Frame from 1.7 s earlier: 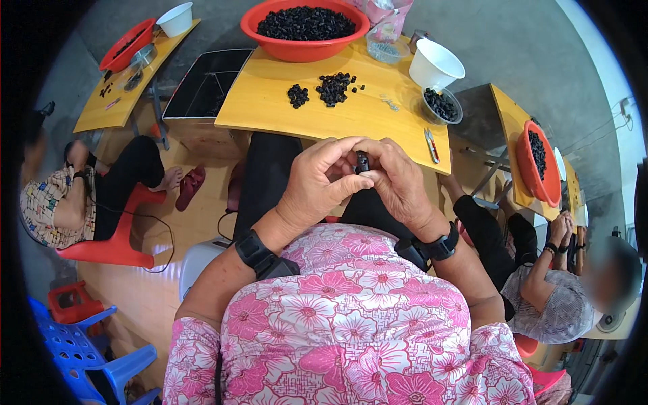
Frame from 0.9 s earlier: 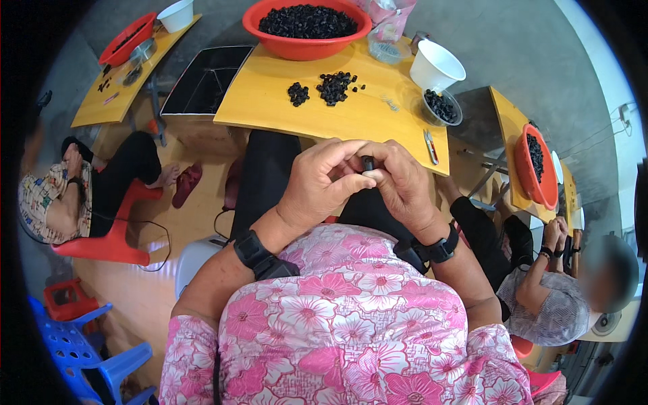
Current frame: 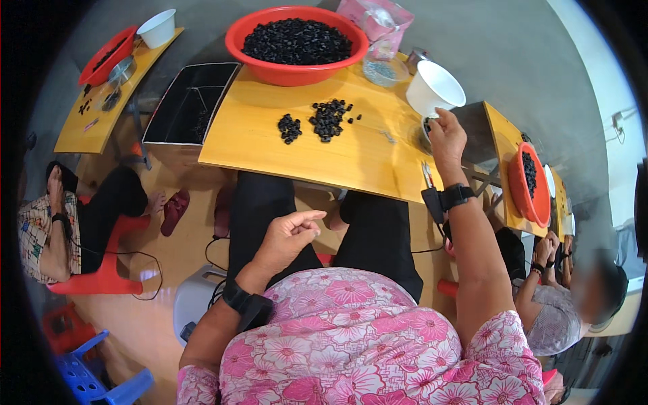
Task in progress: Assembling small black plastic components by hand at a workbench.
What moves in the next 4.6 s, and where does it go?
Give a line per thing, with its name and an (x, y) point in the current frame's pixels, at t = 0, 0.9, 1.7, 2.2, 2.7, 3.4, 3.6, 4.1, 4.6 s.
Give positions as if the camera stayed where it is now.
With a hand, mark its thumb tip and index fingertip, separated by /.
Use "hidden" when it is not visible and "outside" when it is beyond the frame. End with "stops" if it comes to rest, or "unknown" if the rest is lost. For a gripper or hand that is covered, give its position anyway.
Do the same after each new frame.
small black plastic part: hidden (339, 124) (332, 210) (345, 215) (324, 214) (316, 217) stops
left hand: (317, 233)/(322, 216) (316, 231)/(323, 215) (322, 214)/(332, 206) (337, 220)/(342, 210) (320, 219)/(324, 214) (312, 221)/(315, 215) stops
right hand: (429, 123)/(432, 114) (347, 129)/(342, 120) (337, 213)/(329, 205) (353, 225)/(346, 210) (350, 193)/(344, 187) (382, 130)/(382, 130) (380, 128)/(381, 128) (386, 123)/(383, 121) (386, 130)/(384, 128)

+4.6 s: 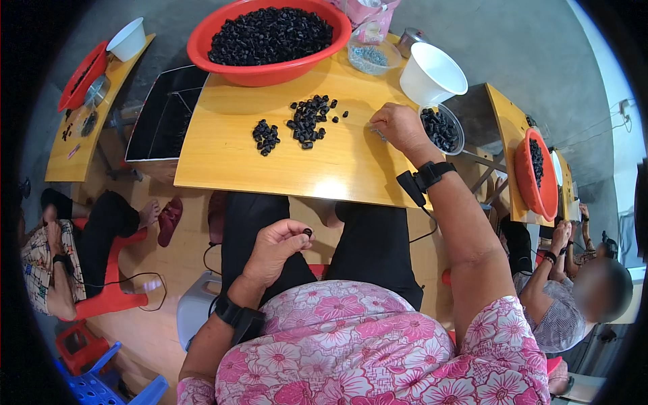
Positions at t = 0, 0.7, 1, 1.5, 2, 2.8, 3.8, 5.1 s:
small black plastic part: (308, 232) (306, 234) (311, 228) (312, 234) (309, 237) (307, 229) (304, 234) (346, 255)
small black plastic cap: (345, 114) (345, 114) (345, 114) (345, 114) (345, 114) (345, 114) (346, 114) (369, 273)
tiny metal spring: hidden hidden (340, 162) (313, 231) (310, 236) hidden hidden hidden
left hand: (303, 236)/(307, 230) (301, 239)/(306, 232) (307, 233)/(312, 227) (310, 239)/(311, 233) (309, 242)/(312, 236) (303, 232)/(307, 224) (300, 237)/(302, 230) (340, 265)/(344, 250)
right hand: (378, 124)/(376, 121) (368, 124)/(364, 121) (348, 164)/(343, 161) (320, 232)/(315, 230) (312, 237)/(310, 235) (315, 233)/(307, 229) (349, 119)/(350, 112) (373, 259)/(362, 248)

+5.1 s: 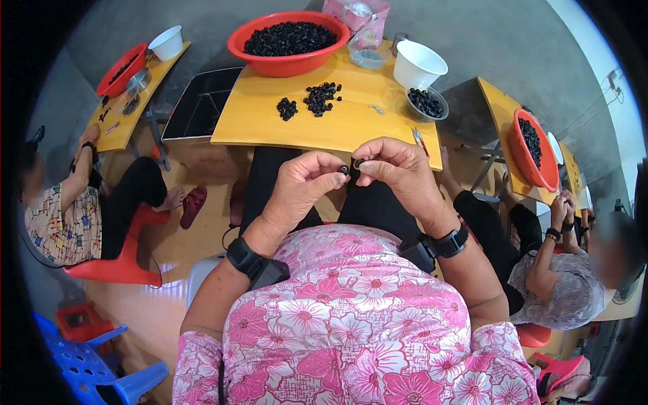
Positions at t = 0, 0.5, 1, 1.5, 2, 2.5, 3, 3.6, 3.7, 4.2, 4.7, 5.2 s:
small black plastic part: (344, 170) (344, 173) (344, 177) (345, 174) (337, 164) (338, 159) (334, 165) (341, 164) (343, 165) (346, 165) (353, 137) hidden
small black plastic cap: (358, 164) (347, 168) (342, 174) (342, 172) (331, 162) (333, 158) (327, 165) (334, 162) (336, 163) (339, 163) (354, 131) hidden
left hand: (340, 177)/(343, 168) (340, 182)/(341, 174) (339, 185)/(343, 177) (341, 183)/(344, 176) (333, 170)/(338, 163) (329, 161)/(338, 156) (327, 161)/(333, 160) (345, 175)/(343, 145) (352, 183)/(348, 145) (356, 182)/(348, 152) (337, 170)/(337, 141) (326, 193)/(332, 181)
right hand: (365, 166)/(356, 157) (358, 169)/(349, 161) (355, 171)/(345, 164) (354, 170)/(345, 163) (344, 181)/(334, 154) (342, 172)/(333, 148) (339, 178)/(330, 151) (347, 176)/(341, 150) (349, 177)/(342, 151) (347, 177)/(343, 154) (355, 145)/(355, 128) (436, 105)/(441, 98)

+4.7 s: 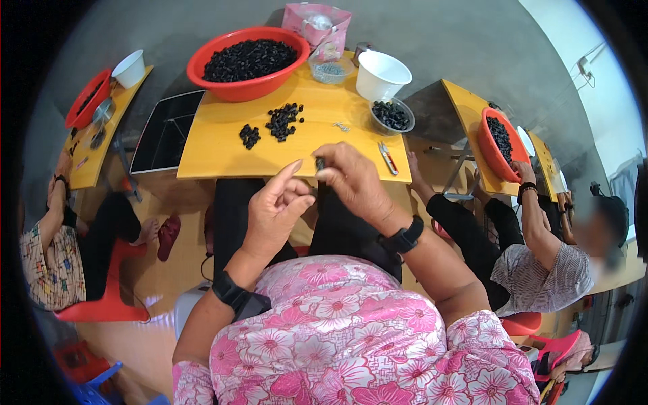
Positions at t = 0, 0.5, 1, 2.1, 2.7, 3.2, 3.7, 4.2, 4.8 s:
small black plastic part: hidden hidden hidden (300, 184) (294, 204) (297, 205) (298, 202) (295, 199) (295, 194)
tiny metal spring: hidden hidden hidden hidden hidden hidden hidden (326, 127) (296, 190)
left hand: (306, 199)/(304, 169) (298, 218)/(303, 205) (298, 214)/(303, 200) (293, 190)/(299, 187) (289, 203)/(295, 207) (290, 205)/(297, 207) (291, 204)/(297, 204) (288, 199)/(295, 202) (289, 196)/(295, 199)
right hand: (323, 171)/(321, 154) (404, 115)/(409, 107) (332, 113)/(328, 105) (304, 189)/(298, 178) (330, 155)/(328, 152) (347, 130)/(346, 128) (332, 131)/(328, 130) (333, 128)/(327, 123) (304, 188)/(300, 189)

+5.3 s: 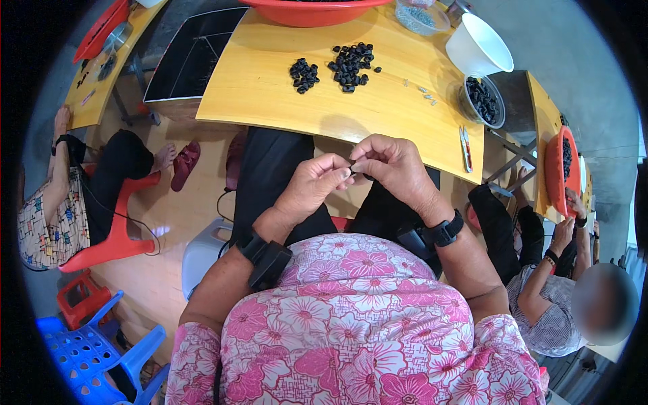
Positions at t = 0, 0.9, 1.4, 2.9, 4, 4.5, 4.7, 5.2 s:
small black plastic part: (351, 169) (351, 166) (346, 164) (348, 166) (384, 203) (386, 218) (385, 218) (386, 212)
small black plastic cap: (378, 70) (378, 70) (378, 70) (377, 72) (420, 215) (394, 224) (393, 223) (392, 218)
left hand: (346, 171)/(351, 172) (344, 166)/(350, 168) (342, 164)/(347, 166) (344, 168)/(353, 164) (379, 211)/(386, 197) (376, 223)/(386, 206) (376, 223)/(385, 206) (375, 215)/(381, 201)
right hand: (355, 163)/(354, 160) (356, 158)/(354, 157) (353, 162)/(350, 151) (381, 75)/(381, 74) (422, 214)/(411, 196) (403, 218)/(392, 204) (402, 215)/(391, 205) (399, 212)/(389, 200)

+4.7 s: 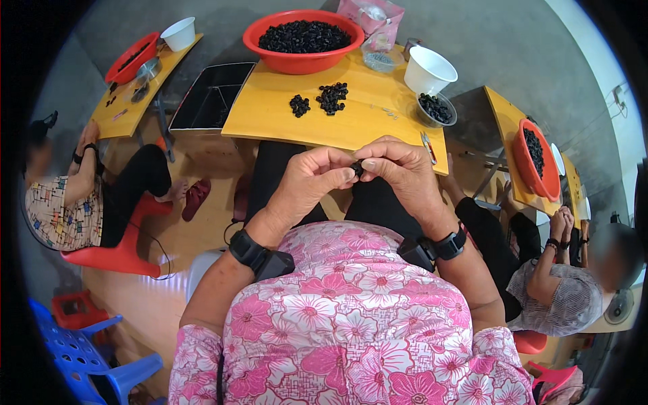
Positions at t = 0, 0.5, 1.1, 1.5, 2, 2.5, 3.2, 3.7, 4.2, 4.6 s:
right hand: (366, 163)/(357, 156) (365, 165)/(356, 157) (363, 170)/(355, 154) (364, 168)/(356, 150) (367, 164)/(357, 152) (364, 168)/(355, 153) (359, 180)/(354, 153) (356, 182)/(346, 157) (357, 177)/(352, 150) (357, 183)/(351, 155)

